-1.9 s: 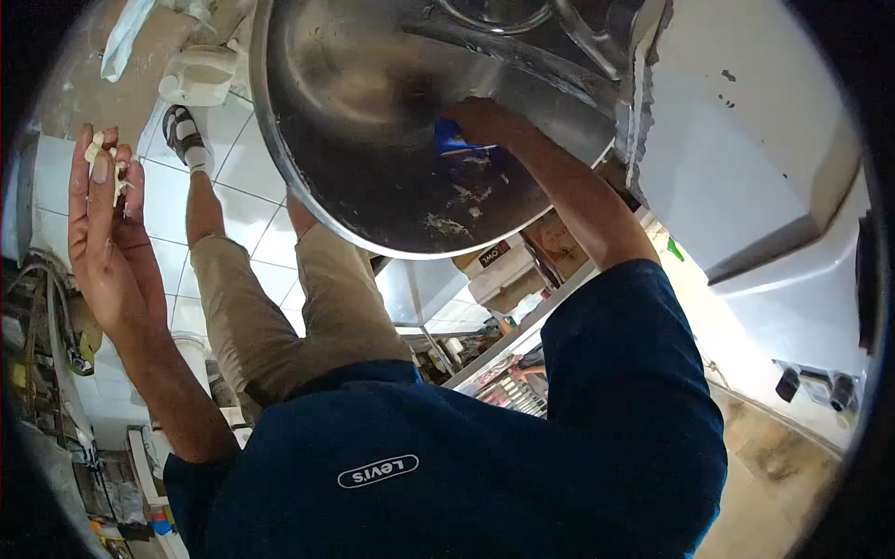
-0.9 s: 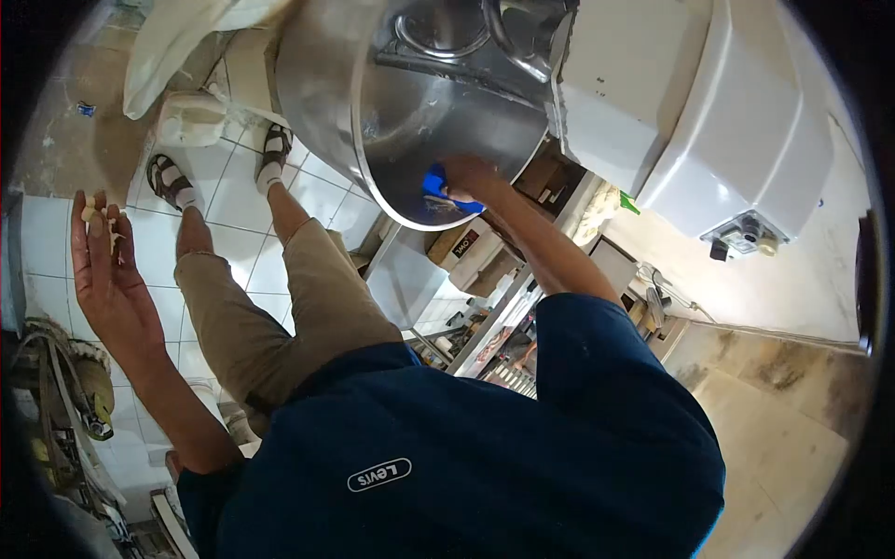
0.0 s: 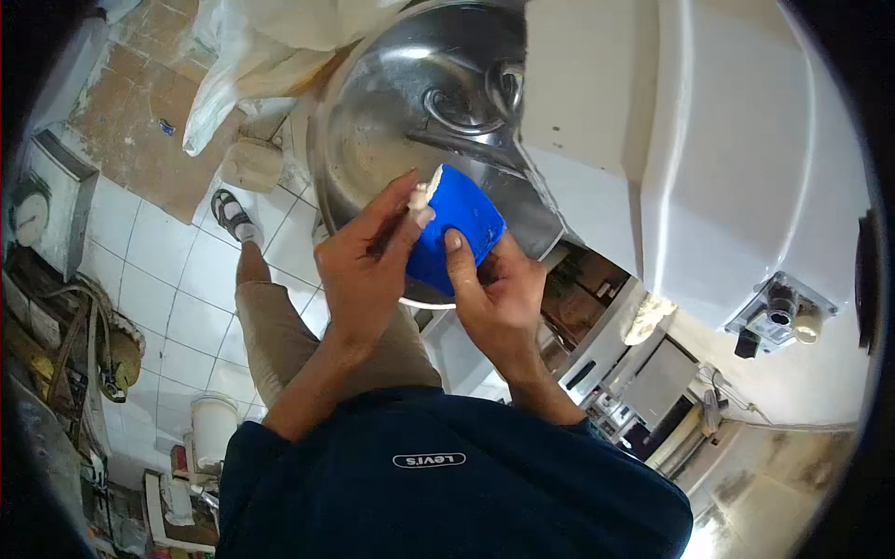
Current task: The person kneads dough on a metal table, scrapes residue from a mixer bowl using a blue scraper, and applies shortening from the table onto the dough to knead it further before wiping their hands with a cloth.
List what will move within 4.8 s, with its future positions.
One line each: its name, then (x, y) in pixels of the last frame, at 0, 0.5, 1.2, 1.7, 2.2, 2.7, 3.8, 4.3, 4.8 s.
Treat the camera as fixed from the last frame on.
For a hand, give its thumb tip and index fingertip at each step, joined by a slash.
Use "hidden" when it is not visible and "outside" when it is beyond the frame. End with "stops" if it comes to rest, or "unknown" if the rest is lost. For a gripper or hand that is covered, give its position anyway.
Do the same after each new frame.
blue plastic scraper: (456, 228) (463, 257) (406, 178) (412, 215) (436, 211) (444, 194) (464, 223) (474, 207) (449, 241)
small clump of dough scraps: (420, 200) (409, 171) (211, 234) (229, 240) (205, 292) (225, 267) (195, 275) (223, 255) (218, 257)
left hand: (416, 217)/(404, 177) (409, 177)/(394, 142) (207, 242)/(198, 219) (231, 250)/(215, 227) (201, 299)/(188, 276) (222, 274)/(211, 252) (191, 284)/(183, 264) (219, 263)/(211, 241) (215, 267)/(206, 242)
right hand: (456, 239)/(457, 229) (474, 262)/(474, 254) (431, 183)/(419, 174) (421, 209)/(409, 196) (441, 217)/(435, 194) (454, 191)/(443, 180) (463, 229)/(459, 212) (476, 205)/(477, 192) (453, 241)/(449, 223)

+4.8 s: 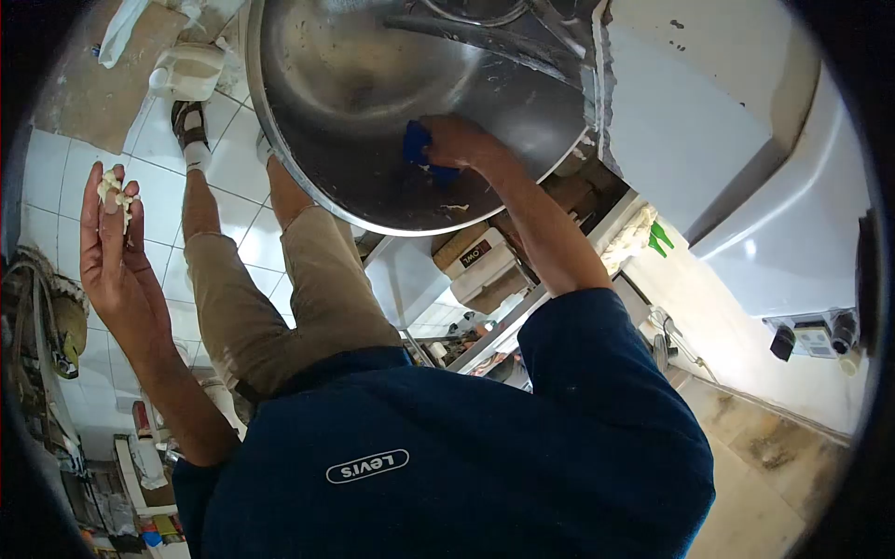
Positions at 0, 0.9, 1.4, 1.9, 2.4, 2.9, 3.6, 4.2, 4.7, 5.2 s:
blue plastic scraper: (424, 150) (449, 134) (508, 134) (457, 181) (396, 184) (442, 157) (509, 85) (530, 64) (478, 64) (427, 69)
small clump of dough scraps: (115, 191) (379, 130) (160, 158) (150, 168) (240, 189) (327, 190) (141, 212) (94, 197) (130, 174) (183, 206)
left hand: (108, 208)/(102, 173) (372, 144)/(360, 92) (153, 171)/(143, 134) (143, 184)/(136, 147) (229, 199)/(230, 153) (321, 193)/(333, 170) (131, 217)/(134, 186) (88, 190)/(97, 172) (120, 174)/(130, 156) (170, 213)/(173, 188)
right hand: (429, 150)/(424, 128) (455, 159)/(478, 136) (513, 133)/(501, 104) (466, 179)/(455, 147) (412, 172)/(405, 149) (455, 155)/(451, 144) (509, 86)/(521, 82) (492, 80)/(520, 66) (507, 55)/(518, 54) (434, 69)/(444, 58)

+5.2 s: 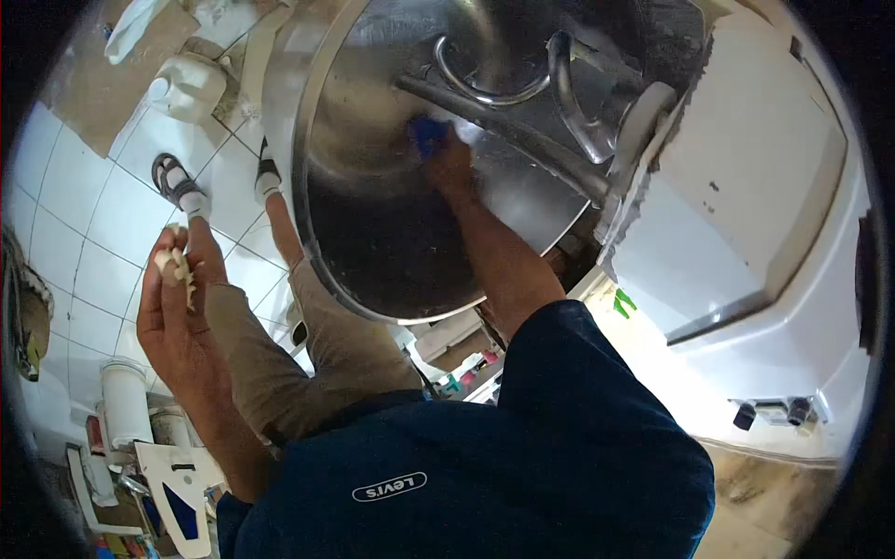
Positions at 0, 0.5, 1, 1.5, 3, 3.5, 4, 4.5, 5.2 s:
blue plastic scraper: (427, 136) hidden hidden hidden (513, 158) (488, 139) (437, 142) (373, 150) (471, 135)
small clump of dough scraps: (175, 266) (148, 309) (180, 280) (149, 321) (122, 325) (133, 299) (139, 309) (136, 308) (136, 320)
left hand: (161, 273)/(164, 240) (137, 312)/(138, 281) (173, 284)/(172, 250) (145, 336)/(139, 294) (113, 337)/(113, 302) (126, 307)/(126, 276) (132, 312)/(131, 281) (129, 318)/(126, 285) (130, 327)/(127, 296)
right hand: (433, 136)/(444, 125) (490, 135)/(501, 135) (442, 132)/(453, 127) (447, 145)/(450, 127) (511, 158)/(517, 166) (485, 127)/(496, 130) (457, 123)/(460, 117) (403, 150)/(393, 140) (469, 154)/(477, 143)

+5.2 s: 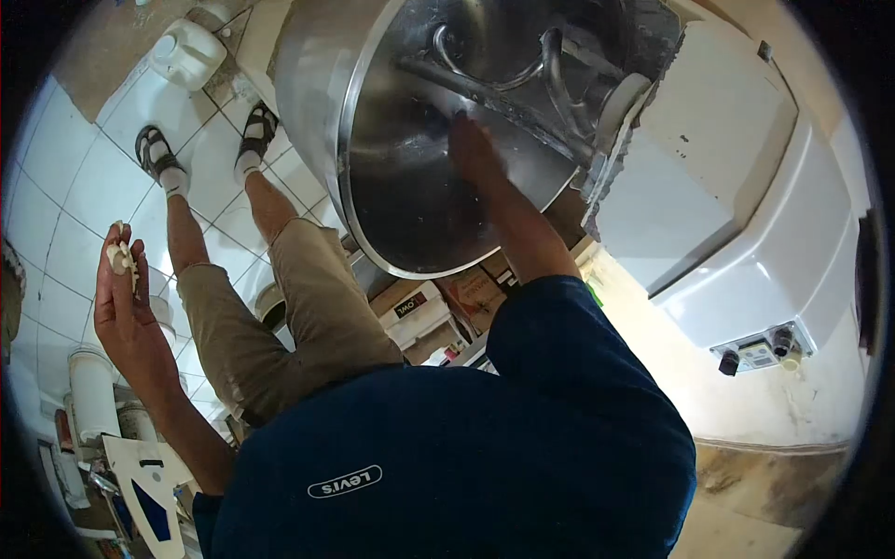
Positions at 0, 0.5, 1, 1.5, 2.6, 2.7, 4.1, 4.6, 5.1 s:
blue plastic scraper: (459, 119) (426, 128) (377, 166) (440, 179) outside outside (490, 52) (454, 10) outside
small clump of dough scraps: (122, 259) (92, 273) (111, 252) (370, 249) hidden hidden hidden hidden hidden
left hand: (115, 264)/(115, 233) (83, 279)/(85, 250) (102, 268)/(105, 227) (363, 251)/(350, 211) unknown
right hand: (456, 136)/(463, 127) (423, 135)/(425, 123) (388, 170)/(380, 152) (436, 210)/(428, 173) (408, 8)/(427, 7) (416, 4)/(430, 9) (446, 33)/(451, 41) (445, 16)/(455, 20) outside

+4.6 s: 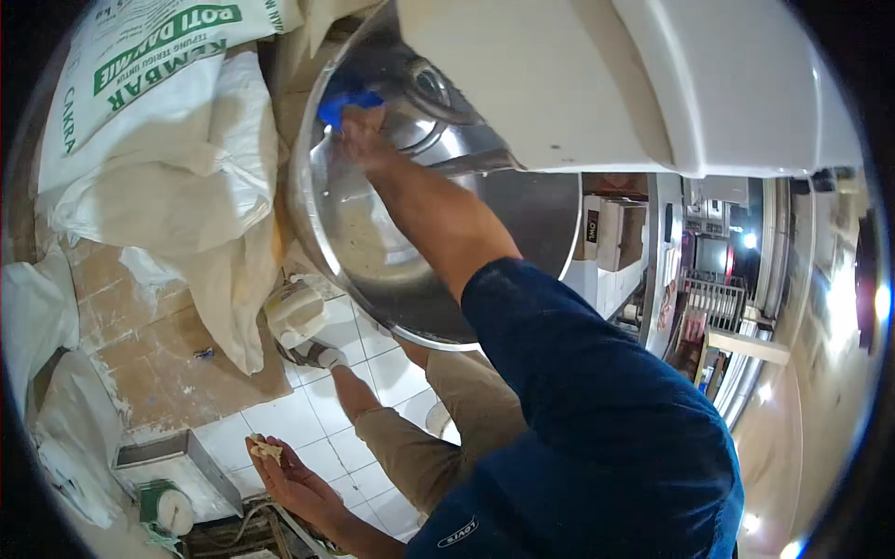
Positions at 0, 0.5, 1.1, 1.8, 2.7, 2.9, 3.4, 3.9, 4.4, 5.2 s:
blue plastic scraper: (347, 108) (328, 131) (318, 130) (309, 196) (625, 345) (649, 339) (725, 313) (718, 215) (684, 141) hidden
small clump of dough scraps: (264, 449) (287, 461) (301, 454) (298, 455) (621, 376) (651, 358) (684, 284) (703, 202) (704, 105) (699, 75)
left hand: (263, 458)/(250, 439) (287, 470)/(271, 451) (302, 465)/(284, 446) (298, 465)/(280, 446) (631, 381)/(619, 353) (658, 362)/(650, 344) (688, 286)/(682, 276) (706, 200)/(700, 195) (709, 108)/(700, 98) (685, 73)/(661, 52)
right hand: (351, 118)/(358, 109) (323, 132)/(322, 126) (318, 138)/(320, 134) (333, 177)/(333, 155) (655, 369)/(647, 347) (673, 366)/(668, 352) (723, 313)/(722, 317) (728, 216)/(719, 215) (692, 139)/(685, 139) (725, 84)/(723, 60)

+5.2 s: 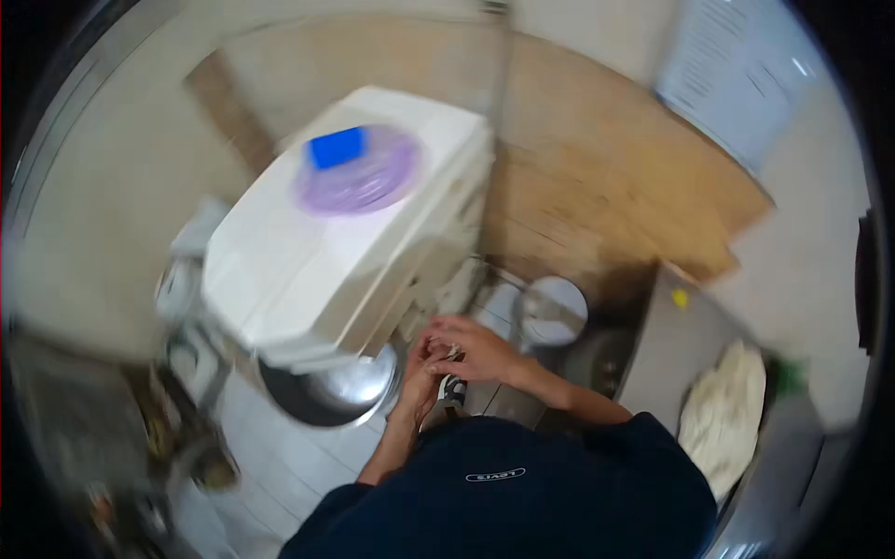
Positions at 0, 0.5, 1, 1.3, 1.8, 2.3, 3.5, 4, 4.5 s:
hand-sized piece of dough: hidden hidden hidden hidden hidden (722, 456) (706, 490) outside outside
left hand: (451, 350)/(443, 328) (582, 303)/(586, 306) (667, 348)/(662, 343) (702, 391)/(700, 378) (694, 399)/(696, 387) (741, 452)/(730, 467) (706, 481)/(714, 491) outside outside
right hand: (437, 357)/(428, 324) (749, 435)/(753, 424) (708, 471)/(709, 469) (755, 467)/(756, 471) (744, 436)/(739, 449) (728, 449)/(720, 457) (716, 488)/(706, 488) outside outside

